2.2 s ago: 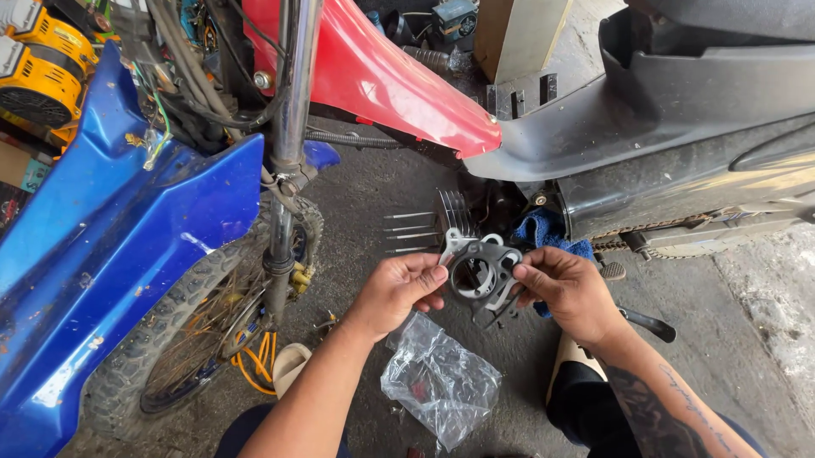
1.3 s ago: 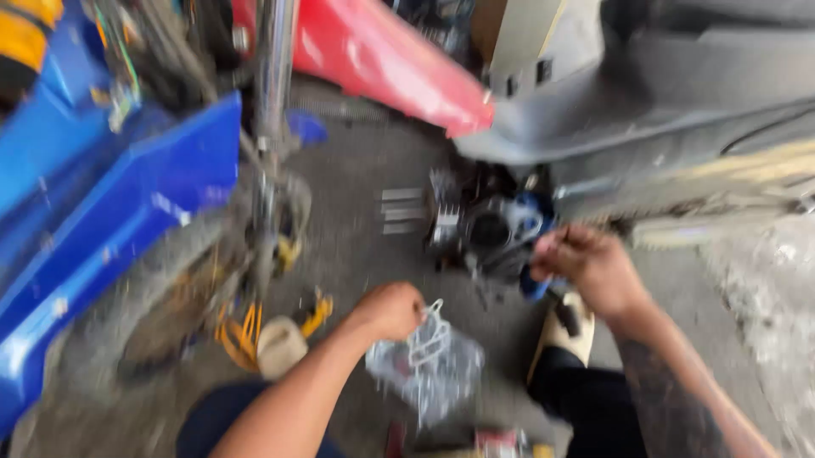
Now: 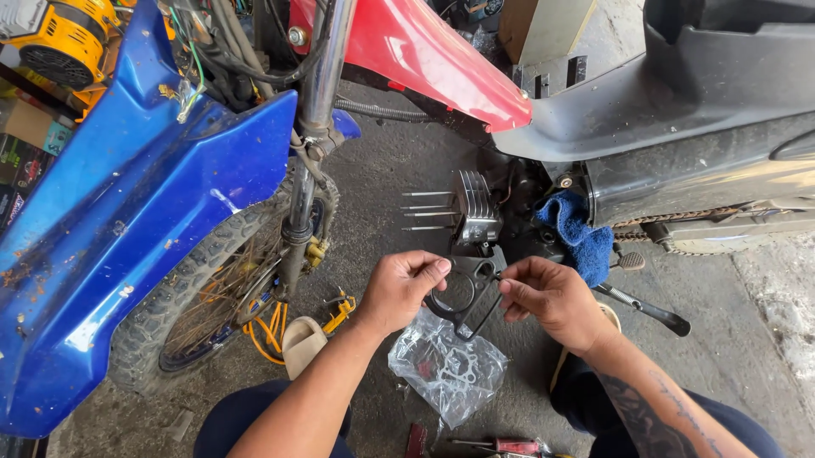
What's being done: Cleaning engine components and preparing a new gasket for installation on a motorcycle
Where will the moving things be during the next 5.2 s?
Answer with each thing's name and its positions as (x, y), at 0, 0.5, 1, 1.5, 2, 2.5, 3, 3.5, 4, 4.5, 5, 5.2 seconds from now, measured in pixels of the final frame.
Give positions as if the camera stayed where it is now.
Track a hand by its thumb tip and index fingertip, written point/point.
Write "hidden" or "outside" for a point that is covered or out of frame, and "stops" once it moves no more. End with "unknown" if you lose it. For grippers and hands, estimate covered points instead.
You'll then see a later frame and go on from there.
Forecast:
black head gasket: (463, 294) (446, 288) (467, 276) (458, 277) (449, 283) (443, 283) (438, 289) (437, 287) (403, 286) (437, 290) (441, 284) (440, 284)
left hand: (443, 261)/(448, 271) (425, 265)/(430, 270) (440, 281)/(433, 280) (433, 272)/(426, 284) (423, 273)/(423, 270) (414, 265)/(419, 265) (412, 280)/(413, 274) (416, 275)/(416, 259) (421, 262)/(429, 245) (420, 272)/(422, 253) stops
right hand: (502, 287)/(503, 285) (485, 325)/(475, 286) (494, 281)/(493, 295) (479, 284)/(485, 299) (472, 285)/(470, 292) (473, 287)/(467, 289) (470, 290)/(465, 290) (469, 299)/(458, 291) (451, 338)/(447, 322) (454, 308)/(456, 313) (473, 277)/(474, 289) (473, 278)/(473, 287)

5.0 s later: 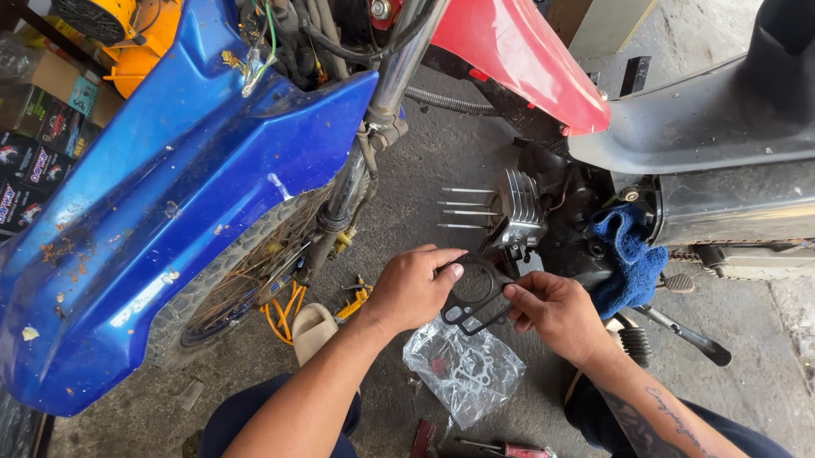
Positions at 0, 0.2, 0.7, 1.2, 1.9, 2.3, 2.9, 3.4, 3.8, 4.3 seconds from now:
black head gasket: (476, 293) (476, 293) (478, 297) (492, 290) (495, 283) (496, 281) (497, 287) (442, 224) (434, 213) (426, 212)
left hand: (459, 272)/(462, 254) (459, 274)/(463, 260) (458, 283)/(459, 276) (483, 305)/(479, 296) (471, 293)/(472, 257) (474, 290)/(475, 255) (459, 284)/(463, 279) (416, 304)/(400, 282) (379, 273)/(369, 259) (375, 264)/(367, 256)
right hand: (511, 289)/(510, 301) (511, 289)/(509, 299) (513, 292)/(512, 293) (527, 278)/(516, 271) (533, 284)/(539, 260) (526, 287)/(527, 277) (538, 267)/(520, 292) (470, 238)/(466, 243) (453, 216)/(458, 227) (440, 220)/(442, 235)

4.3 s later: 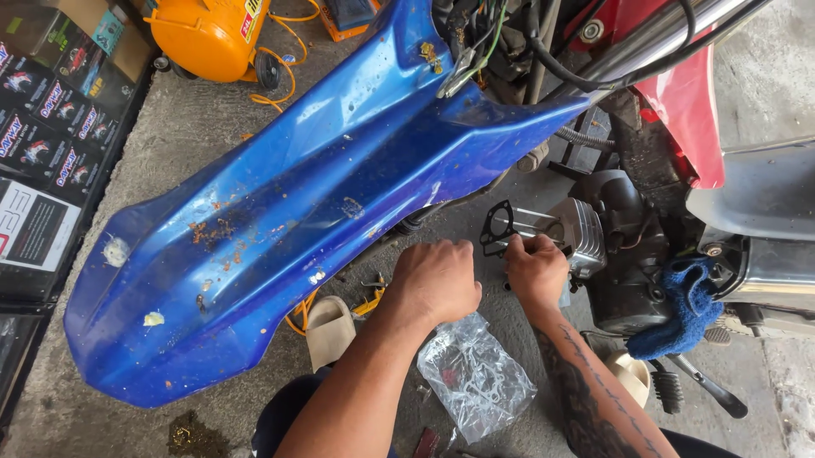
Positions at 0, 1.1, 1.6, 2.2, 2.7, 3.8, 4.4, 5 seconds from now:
black head gasket: (499, 229) (500, 232) (507, 231) (525, 235) (534, 236) stops
cam chain: hidden hidden hidden hidden hidden (529, 271) (542, 261) (546, 259)
left hand: (472, 281)/(454, 269) (474, 285)/(460, 266) (474, 285)/(459, 264) (474, 282)/(461, 262) (483, 284)/(468, 265) (540, 283)/(533, 261) (533, 268)/(537, 261) (536, 268)/(534, 256)
right hand: (514, 239)/(511, 255) (510, 242)/(518, 256) (521, 242)/(530, 253) (530, 246)/(539, 258) (528, 301)/(536, 290) (527, 285)/(526, 270) (526, 294)/(535, 264) (557, 297)/(549, 257)

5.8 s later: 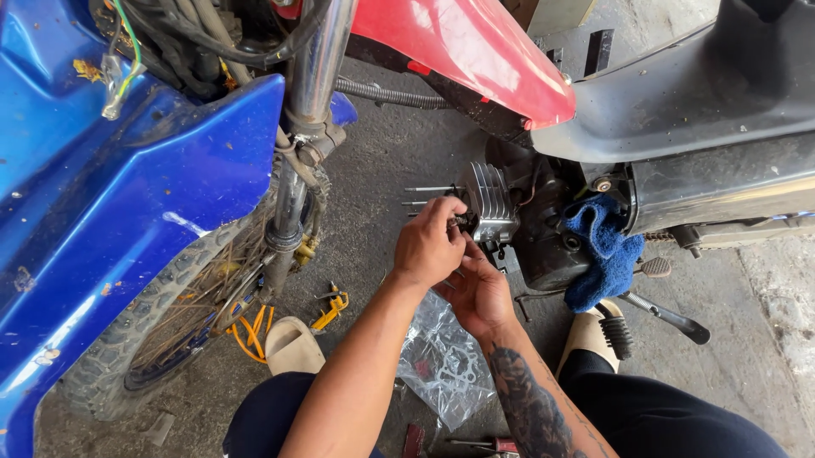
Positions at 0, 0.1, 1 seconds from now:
cam chain: (461, 225) (460, 228) (435, 244)
left hand: (452, 229)/(456, 211) (447, 228)/(452, 205) (422, 254)/(403, 254)
right hand: (463, 260)/(458, 232) (463, 260)/(458, 238) (441, 261)/(449, 246)

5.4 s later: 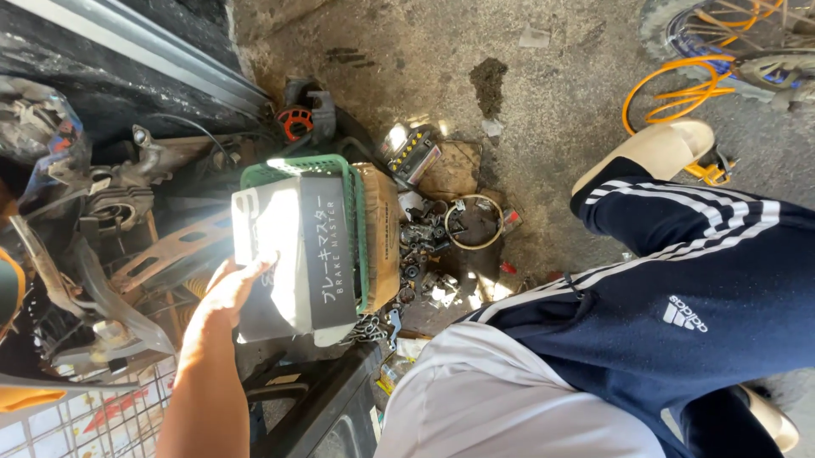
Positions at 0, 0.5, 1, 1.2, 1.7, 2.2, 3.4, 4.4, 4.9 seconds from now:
grey cardboard parts box: (295, 257) (295, 248) (489, 137) (789, 270) (718, 277) (731, 241) (738, 252) stops
grey ribbed metal valve cover: hidden hidden hidden hidden hidden hidden (704, 257) (697, 241) (725, 240)
left hand: (275, 259)/(255, 251) (266, 244)/(264, 231) (403, 120)/(436, 60) (717, 215)/(752, 144) (712, 263)/(709, 227) (725, 219)/(701, 201) (711, 173)/(745, 138) (796, 210)/outside (798, 219)/outside

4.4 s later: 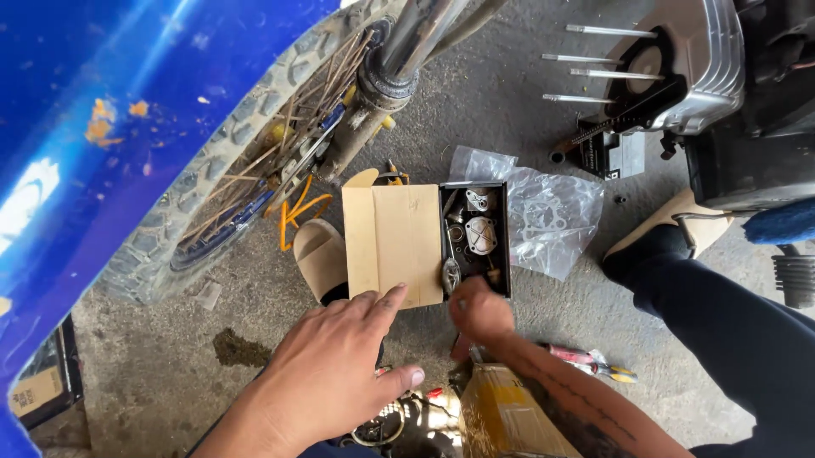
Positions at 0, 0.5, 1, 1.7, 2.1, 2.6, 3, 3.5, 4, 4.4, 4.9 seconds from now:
grey ribbed metal valve cover: (452, 275) (460, 241) (410, 248) stops
small silver metal plate: (476, 200) (476, 200) (476, 200) (476, 200) (473, 200) (476, 203) (475, 220) (473, 241) (472, 262) stops
left hand: (410, 371)/(392, 286) (420, 371)/(401, 288) (420, 370)/(405, 287) (419, 377)/(406, 295) (418, 382)/(406, 297) (421, 387)/(410, 298) (423, 386)/(411, 298) (427, 394)/(415, 301) (387, 367)/(418, 310) (389, 361)/(418, 316) (385, 368)/(412, 309)
right hand: (455, 300)/(460, 292) (449, 274)/(457, 255) (423, 312)/(428, 274) (449, 273)/(458, 246) (468, 247)/(466, 206) (478, 232)/(462, 195) (482, 244)/(470, 231) (472, 265)/(477, 251) (475, 227)/(482, 217) (478, 221)/(481, 224) (484, 226)/(487, 225)

